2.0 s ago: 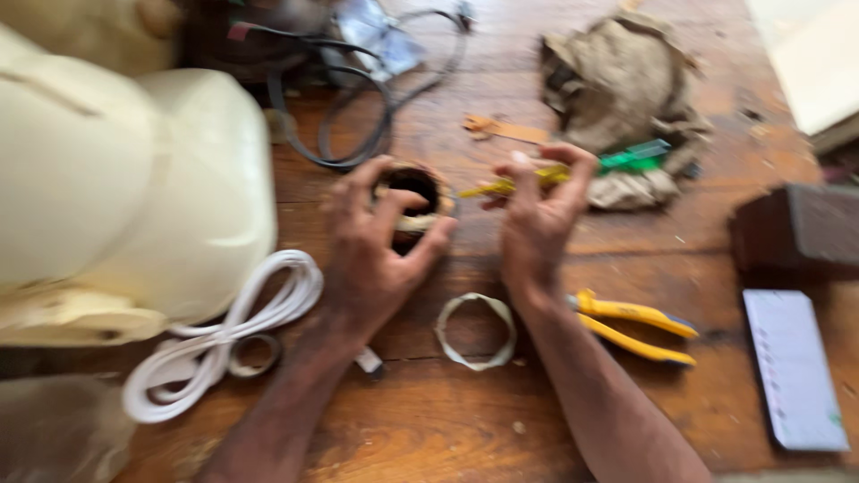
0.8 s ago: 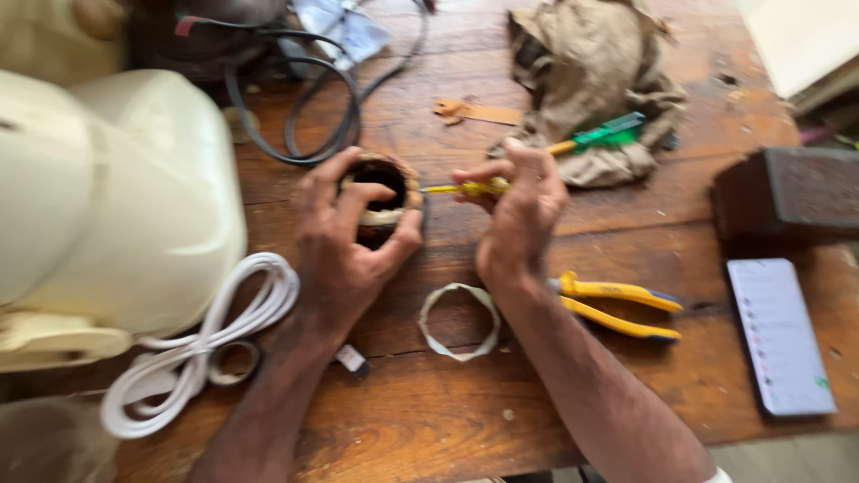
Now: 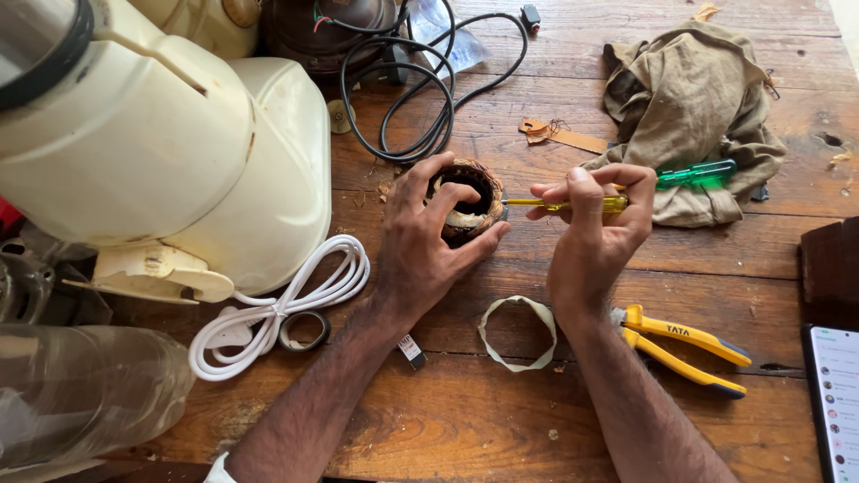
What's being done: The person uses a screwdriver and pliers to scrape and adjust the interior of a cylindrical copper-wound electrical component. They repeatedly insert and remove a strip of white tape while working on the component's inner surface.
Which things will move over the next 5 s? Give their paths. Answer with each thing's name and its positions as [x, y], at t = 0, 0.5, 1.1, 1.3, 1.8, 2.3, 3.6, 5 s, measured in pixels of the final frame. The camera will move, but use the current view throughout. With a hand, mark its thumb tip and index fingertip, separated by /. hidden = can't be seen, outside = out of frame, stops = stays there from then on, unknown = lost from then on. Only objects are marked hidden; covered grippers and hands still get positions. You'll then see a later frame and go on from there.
yellow tester screwdriver: [569, 204] [564, 206] [572, 208] [571, 212] [573, 215] [572, 210] [571, 196] [530, 184]
left hand: [504, 232]/[472, 201] [489, 233]/[470, 185] [488, 232]/[477, 175] [484, 237]/[480, 176] [489, 228]/[466, 218] stops
right hand: [584, 173]/[594, 174] [572, 176]/[593, 168] [586, 179]/[602, 176] [584, 181]/[597, 190] [599, 187]/[601, 201] [597, 185]/[597, 193] [602, 157]/[591, 171] [510, 199]/[507, 203]

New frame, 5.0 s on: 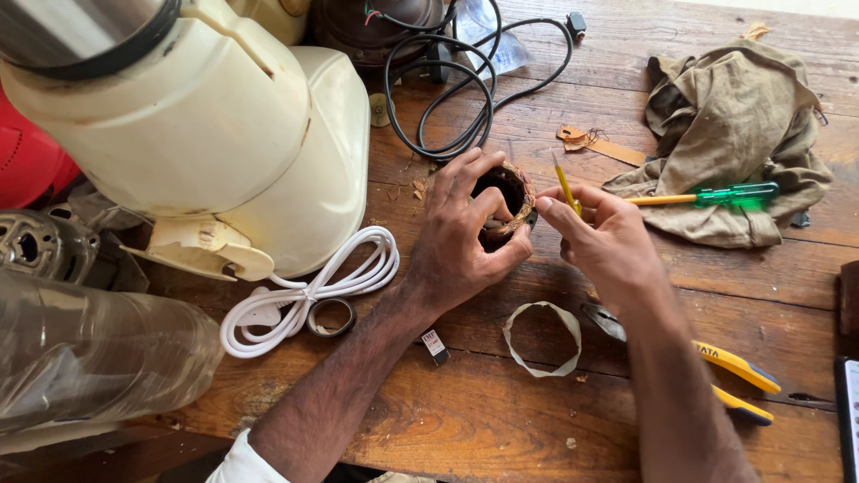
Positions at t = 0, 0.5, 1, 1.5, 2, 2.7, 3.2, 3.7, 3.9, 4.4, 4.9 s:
yellow tester screwdriver: [568, 192] [563, 193] [560, 193] [568, 193] [590, 180] [583, 193] [587, 173] [601, 169] [596, 172] [580, 185] [567, 192]
short strip of white tape: [494, 225] [490, 227] [485, 229] [494, 227] [489, 230] hidden hidden hidden [476, 194] [479, 176] [477, 177]
left hand: [520, 235]/[497, 225] [520, 235]/[501, 222] [516, 237]/[494, 230] [521, 238]/[499, 231] [515, 250]/[492, 239] [540, 250]/[525, 224] [517, 238]/[515, 212] [518, 233]/[519, 221] [519, 232]/[519, 217] [519, 226]/[517, 217] [522, 223]/[515, 203]
right hand: [546, 205]/[540, 209] [537, 199]/[528, 212] [535, 198]/[527, 208] [539, 201]/[538, 208] [568, 191]/[554, 198] [550, 203]/[552, 201] [584, 181]/[574, 173] [593, 174]/[589, 164] [588, 183]/[584, 177] [578, 193]/[578, 195] [570, 198]/[575, 194]

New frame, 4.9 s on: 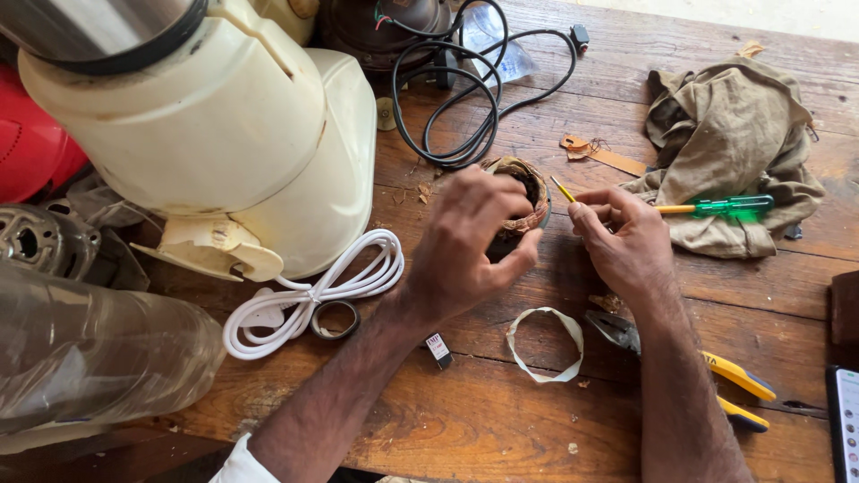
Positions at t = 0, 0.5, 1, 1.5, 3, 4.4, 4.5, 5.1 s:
yellow tester screwdriver: [572, 200] [581, 193] [575, 195] hidden [604, 204] [565, 202] [565, 201] [565, 173]
left hand: [531, 230]/[525, 210] [493, 192]/[475, 180] [484, 190]/[474, 197] [484, 189]/[469, 200] [493, 193]/[479, 170] [495, 205]/[506, 158] stops
right hand: [575, 206]/[579, 202] [582, 201]/[589, 195] [575, 206]/[583, 205] outside/[832, 280] [586, 200]/[597, 186] [562, 212]/[571, 198] [563, 209]/[572, 197] [561, 159]/[577, 153]

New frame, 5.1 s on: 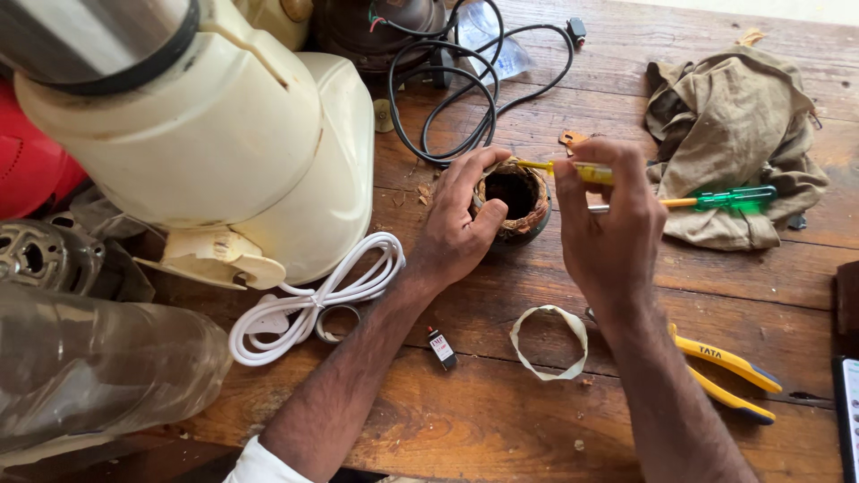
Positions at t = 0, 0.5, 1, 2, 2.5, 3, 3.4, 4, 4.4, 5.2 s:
yellow tester screwdriver: [566, 170] [549, 168] [554, 180] [519, 181] [522, 185] [608, 199] [622, 205] [628, 202] [615, 204] [572, 210]
right hand: [562, 156]/[578, 150] [540, 155]/[549, 156] [555, 175]/[567, 160] [522, 206]/[521, 188] [525, 221]/[523, 199] [618, 194]/[637, 180] [626, 188]/[643, 180] [636, 191]/[649, 180] [621, 195]/[640, 180] [553, 223]/[565, 207]

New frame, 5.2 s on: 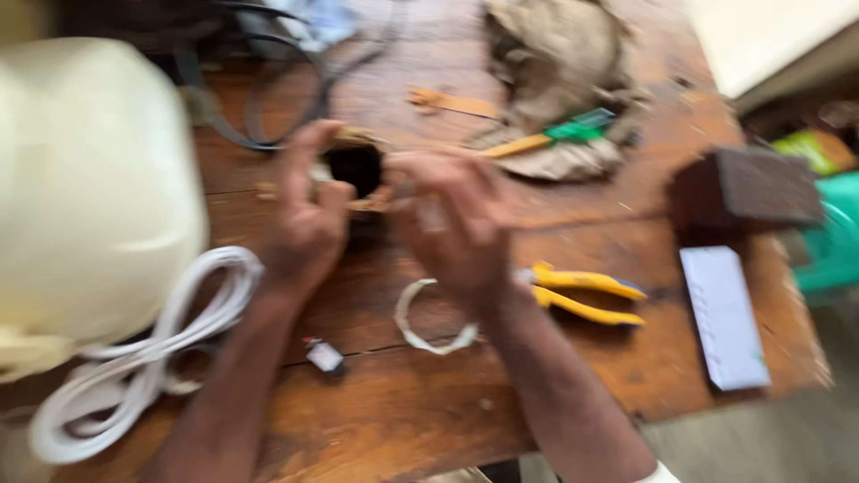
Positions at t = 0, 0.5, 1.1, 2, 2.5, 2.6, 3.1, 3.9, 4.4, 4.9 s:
yellow tester screwdriver: [420, 172] [393, 182] [396, 161] [401, 166] [402, 165] [401, 165] [387, 180] [398, 164] [408, 197] [392, 161]
right hand: [404, 190]/[409, 171] [348, 225]/[347, 208] [386, 199]/[379, 169] [376, 208]/[374, 179] [364, 211]/[363, 187] [362, 213]/[360, 188] [344, 228]/[340, 214] [374, 204]/[370, 181] [387, 194]/[400, 163] [366, 208]/[365, 176]

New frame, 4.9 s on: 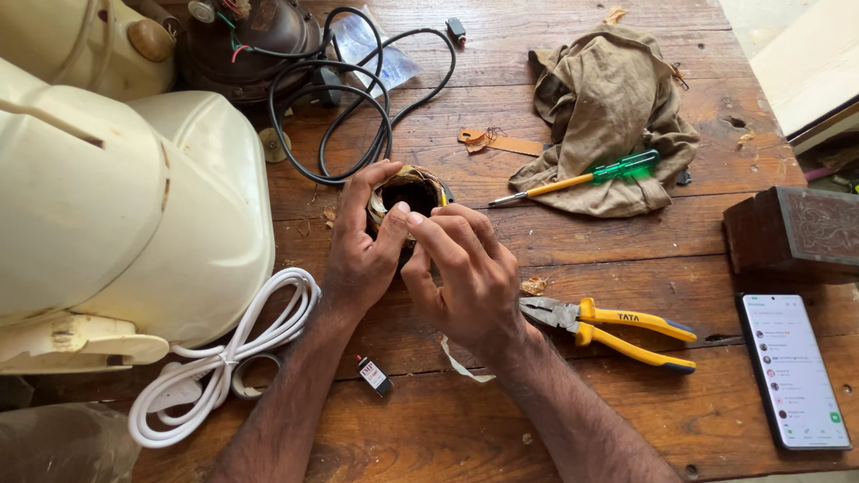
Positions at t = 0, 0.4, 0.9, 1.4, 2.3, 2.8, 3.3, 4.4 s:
yellow tester screwdriver: [443, 201] [443, 202] [441, 200] [441, 200] [468, 208] [483, 213] [515, 209] [508, 203]
short strip of white tape: [377, 204] [377, 203] [377, 201] [377, 201] [376, 199] [373, 189] stops
left hand: [402, 209]/[396, 169] [399, 211]/[395, 168] [400, 210]/[396, 168] [399, 209]/[395, 168] [400, 205]/[368, 173] [379, 192]/[368, 196] [376, 196]/[372, 187] [374, 187]/[371, 182]
right hand: [416, 242]/[418, 215] [415, 245]/[411, 216] [415, 244]/[411, 215] [414, 245]/[409, 215] [433, 230]/[440, 210] [473, 202]/[495, 172] [496, 198]/[538, 184] [488, 195]/[524, 173]

